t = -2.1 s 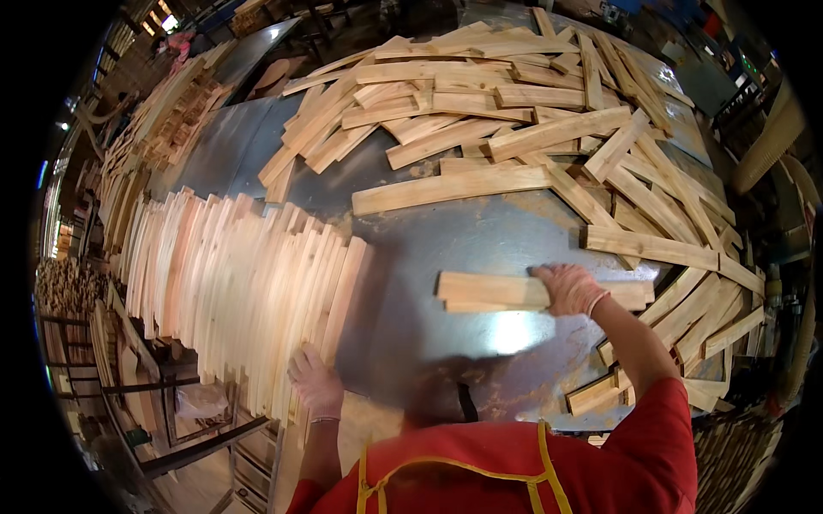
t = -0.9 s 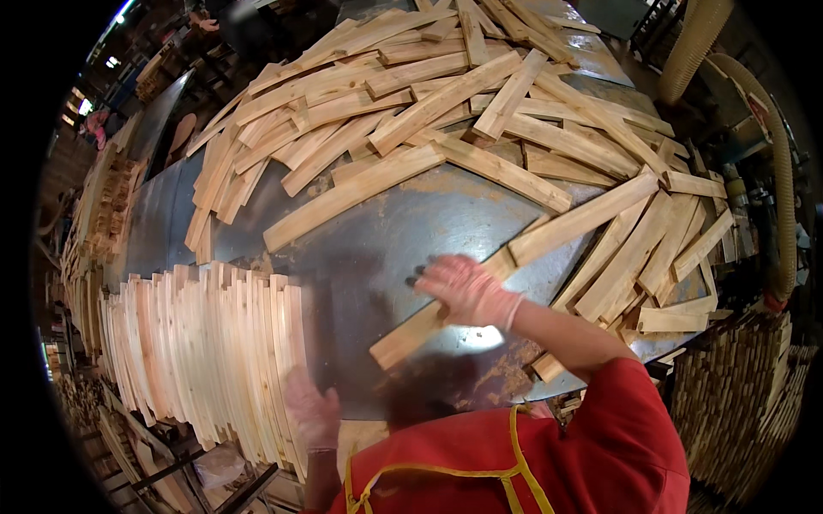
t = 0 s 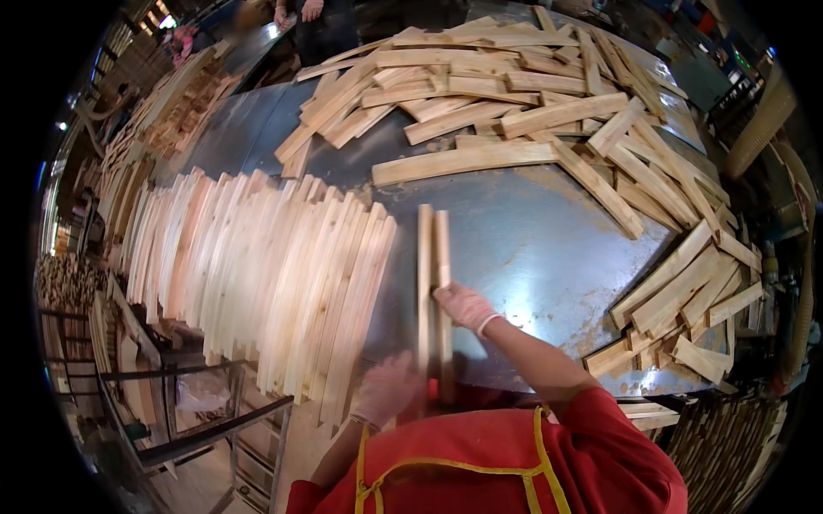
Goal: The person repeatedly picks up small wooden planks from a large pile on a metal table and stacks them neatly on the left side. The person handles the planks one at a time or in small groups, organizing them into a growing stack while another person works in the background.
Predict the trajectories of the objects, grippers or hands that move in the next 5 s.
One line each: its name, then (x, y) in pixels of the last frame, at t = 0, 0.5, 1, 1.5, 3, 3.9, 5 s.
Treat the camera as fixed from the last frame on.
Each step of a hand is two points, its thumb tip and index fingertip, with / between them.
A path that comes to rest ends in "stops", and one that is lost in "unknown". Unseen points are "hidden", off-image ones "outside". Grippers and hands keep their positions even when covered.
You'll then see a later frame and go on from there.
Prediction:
knotted wooden plank: (426, 298) (375, 295) hidden hidden hidden hidden hidden
pale wooden plank: (444, 298) (387, 295) hidden hidden hidden hidden hidden
long wooden plank: (463, 161) (462, 164) (533, 164) (492, 237) hidden hidden hidden
tan wooden plank: (598, 188) (598, 188) (592, 178) (500, 247) hidden hidden hidden
light wooden plank: (738, 251) (738, 251) (738, 251) (738, 251) (533, 295) hidden hidden
rough-edged wooden plank: (662, 272) (662, 272) (662, 272) (662, 272) (606, 218) (560, 268) (520, 303)
left hand: (420, 380)/(403, 352) (376, 339)/(365, 311) (368, 342)/(357, 317) (377, 344)/(360, 312) (500, 358)/(494, 336) (451, 364)/(444, 330) (466, 363)/(468, 357)
right hand: (438, 301)/(438, 299) (449, 196)/(447, 177) (553, 177)/(555, 147) (504, 286)/(500, 246) (607, 253)/(611, 240) (541, 347)/(539, 336) (495, 346)/(480, 332)

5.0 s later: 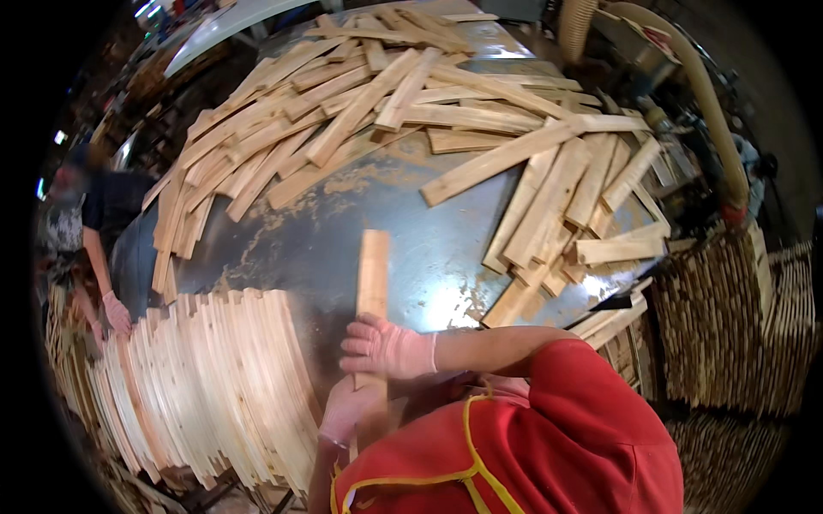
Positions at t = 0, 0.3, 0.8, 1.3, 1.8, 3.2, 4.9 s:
rough-edged wooden plank: (372, 315) (304, 374) hidden hidden hidden hidden hidden
light wooden plank: (518, 208) (524, 211) (464, 293) (402, 348) (311, 365) hidden hidden
pale wooden plank: (611, 123) (611, 123) (537, 133) (450, 214) (301, 387) (311, 435) hidden
bundle of wooden planks: hidden hidden hidden hidden hidden (334, 369) (324, 333)
left hand: (368, 386)/(371, 378) (313, 416)/(293, 405) (429, 356)/(403, 313) (410, 392)/(391, 369) (339, 391)/(305, 376) (304, 462)/(295, 468) (248, 398)/(242, 376)
right hand: (379, 361)/(356, 356) (520, 235)/(509, 208) (465, 223)/(452, 212) (487, 225)/(483, 204) (352, 357)/(350, 344) (340, 358)/(345, 359) (370, 361)/(358, 336)

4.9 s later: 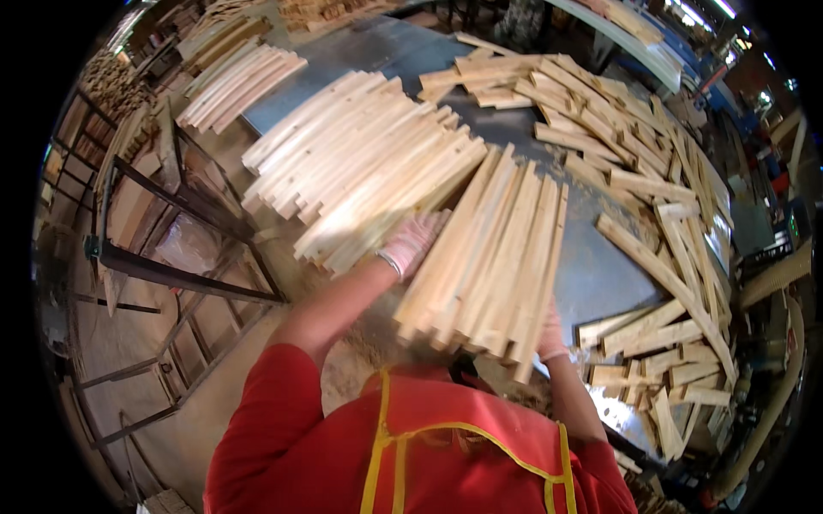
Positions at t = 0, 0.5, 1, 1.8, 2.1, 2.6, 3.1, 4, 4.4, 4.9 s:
long wooden plank: (649, 266) (649, 266) (649, 266) hidden hidden hidden hidden (558, 196) (448, 178) (440, 182)
bundle of wooden planks: (486, 257) (479, 256) (460, 251) (396, 162) (396, 162) (396, 162) (396, 162) (396, 162) hidden hidden
short wooden plank: hidden hidden hidden (293, 233) (293, 233) (330, 262) (333, 313) (437, 163) hidden hidden
knotted wooden plank: hidden hidden hidden hidden hidden hidden hidden (611, 226) (611, 226) (591, 249)
left hand: (411, 216)/(430, 202) (370, 275)/(357, 239) (338, 243)/(327, 247) (287, 267)/(287, 269) (288, 241)/(288, 238) (321, 263)/(323, 256) (340, 314)/(355, 308) (419, 189)/(420, 158) (416, 194)/(416, 168) (412, 200)/(419, 171)
right hand: (521, 307)/(530, 286) (502, 296)/(519, 292) (478, 283)/(473, 290) (447, 205)/(469, 203) (435, 194)/(447, 207) (435, 199)/(444, 213) (439, 229)/(454, 217) (564, 225)/(579, 214) (422, 215)/(430, 209) (595, 274)/(600, 250)

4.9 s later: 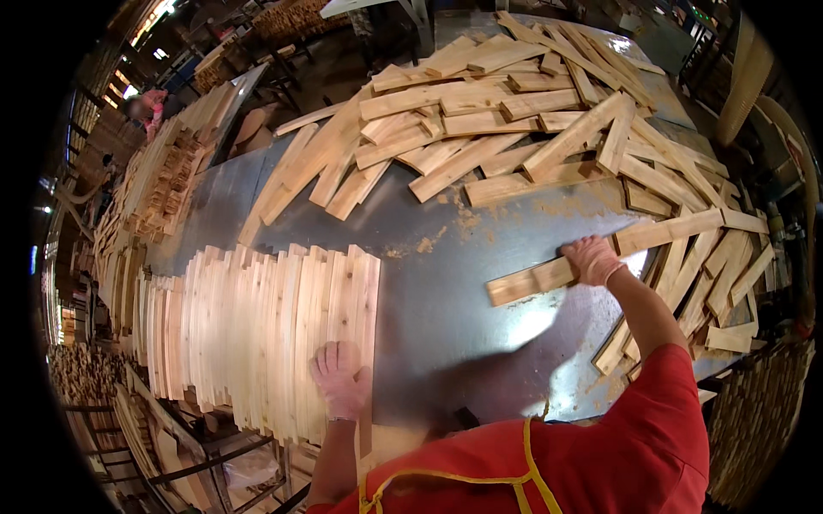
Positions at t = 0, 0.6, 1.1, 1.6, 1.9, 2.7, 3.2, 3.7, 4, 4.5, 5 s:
knotted wooden plank: (553, 274) (373, 326) hidden hidden hidden hidden hidden hidden hidden hidden hidden
light wooden plank: (669, 231) (669, 231) (543, 262) (374, 309) hidden hidden hidden hidden hidden hidden hidden
long wooden plank: (746, 221) (746, 221) (746, 221) (746, 221) (746, 221) (746, 221) (493, 238) (427, 306) hidden hidden hidden
pale wooden plank: hidden hidden hidden (709, 171) (709, 171) (652, 231) (503, 213) (429, 321) hidden hidden hidden
wide wooden plank: (572, 135) (572, 135) (572, 135) (555, 142) (533, 183) (387, 331) (391, 324) hidden hidden hidden hidden
light wooden plank: hidden hidden hidden (597, 124) (574, 154) (368, 340) hidden hidden hidden hidden hidden
tan wooden plank: (534, 182) (534, 182) (534, 182) (534, 182) (534, 182) (534, 182) (534, 182) (534, 182) (541, 194) (504, 276) (467, 342)
light wooden plank: hidden hidden hidden hidden hidden (656, 238) (656, 238) (656, 238) (656, 238) (621, 278) (494, 337)
left hand: (362, 371)/(344, 344) (379, 374)/(358, 345) (374, 377)/(358, 355) (376, 382)/(361, 358) (374, 378)/(360, 358) (393, 375)/(373, 343) (397, 375)/(376, 346) (406, 374)/(390, 342) (396, 374)/(384, 347) (447, 373)/(428, 335) (442, 420)/(421, 396)
right hand: (574, 283)/(562, 250) (387, 357)/(391, 334) (547, 280)/(548, 250) (564, 132)/(572, 145) (542, 181)/(546, 177) (620, 249)/(611, 227) (508, 261)/(500, 213) (449, 267)/(447, 250) (501, 225)/(491, 210) (613, 262)/(633, 246) (468, 338)/(489, 310)

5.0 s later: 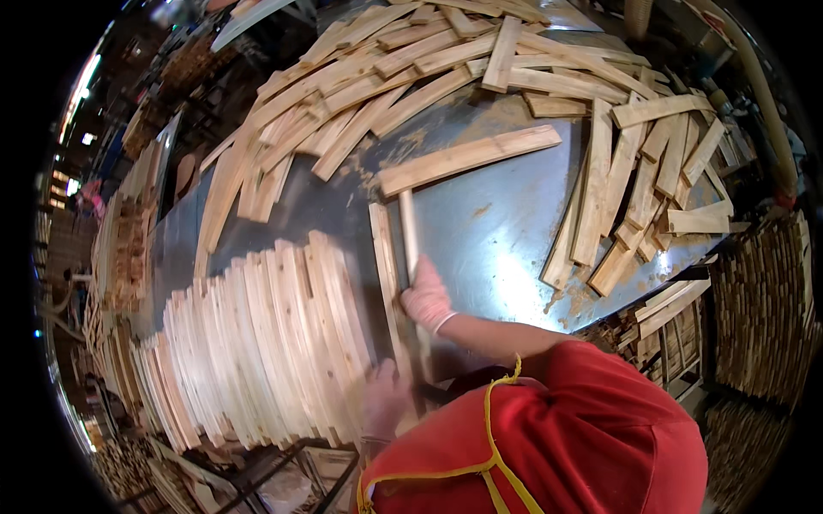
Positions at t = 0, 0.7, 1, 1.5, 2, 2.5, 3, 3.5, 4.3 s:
long wooden plank: (469, 159) (469, 159) (469, 159) (437, 172) (392, 316) hidden hidden hidden hidden
tan wooden plank: (660, 109) (660, 109) (551, 168) (432, 160) (400, 317) hidden hidden hidden hidden
light wooden plank: (566, 231) (557, 224) (509, 233) (367, 324) hidden hidden hidden hidden hidden
tan wooden plank: (593, 182) (571, 222) (545, 243) (460, 286) (394, 315) hidden hidden hidden hidden
light wooden plank: (621, 167) (621, 167) (621, 167) (621, 167) (621, 167) (548, 226) (517, 267) (499, 305) hidden
light wooden plank: hidden (546, 152) (546, 152) (546, 152) (546, 152) (546, 152) (546, 152) (558, 182) hidden
pale wooden plank: hidden hidden hidden (669, 95) (669, 95) (669, 95) (578, 159) (558, 169) (449, 304)
left hand: (409, 378)/(384, 361) (438, 346)/(412, 311) (502, 305)/(485, 266) (450, 381)/(429, 365) (431, 392)/(410, 377) (456, 360)/(421, 333) (509, 307)/(488, 277) (488, 364)/(473, 348) (436, 373)/(395, 354)
right hand: (408, 290)/(422, 257) (541, 275)/(549, 251) (569, 185)/(547, 163) (454, 185)/(427, 163) (412, 327)/(426, 303) (539, 258)/(520, 242) (591, 168)/(573, 155) (565, 191)/(554, 169) (470, 298)/(459, 274)

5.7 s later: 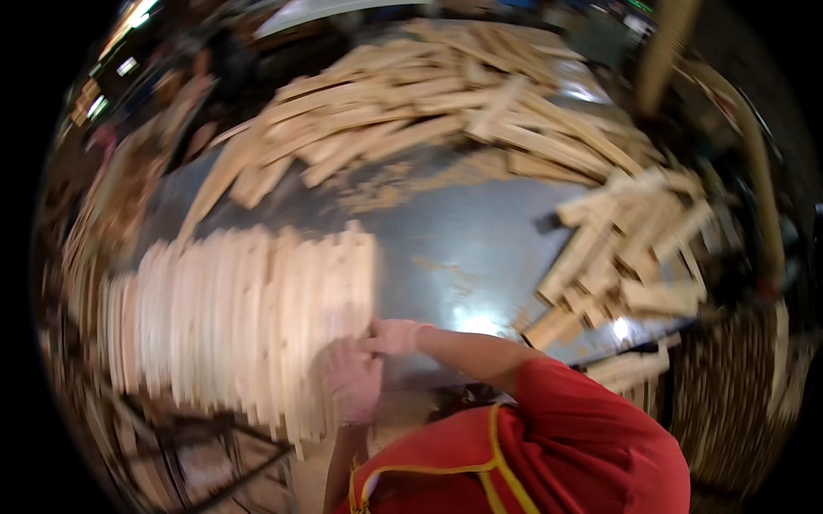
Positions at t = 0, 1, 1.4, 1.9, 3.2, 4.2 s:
long pale wooden plank: (575, 254) (542, 223) (469, 257) (304, 326) hidden hidden
tan wooden plank: hidden (575, 260) (571, 262) (442, 295) (376, 312) hidden
long wooden plank: hidden (537, 233) (537, 233) (537, 233) (537, 233) (397, 306)
yellowish wooden plank: hidden hidden (668, 183) (668, 183) (549, 219) (434, 311)
left hand: (373, 363)/(349, 345) (480, 316)/(469, 300) (452, 334)/(453, 322) (359, 392)/(313, 369) (480, 338)/(460, 302) (392, 372)/(370, 338)
right hand: (366, 349)/(377, 334) (565, 248)/(546, 227) (592, 248)/(576, 237) (434, 284)/(437, 276) (548, 236)/(542, 210) (403, 355)/(398, 345)

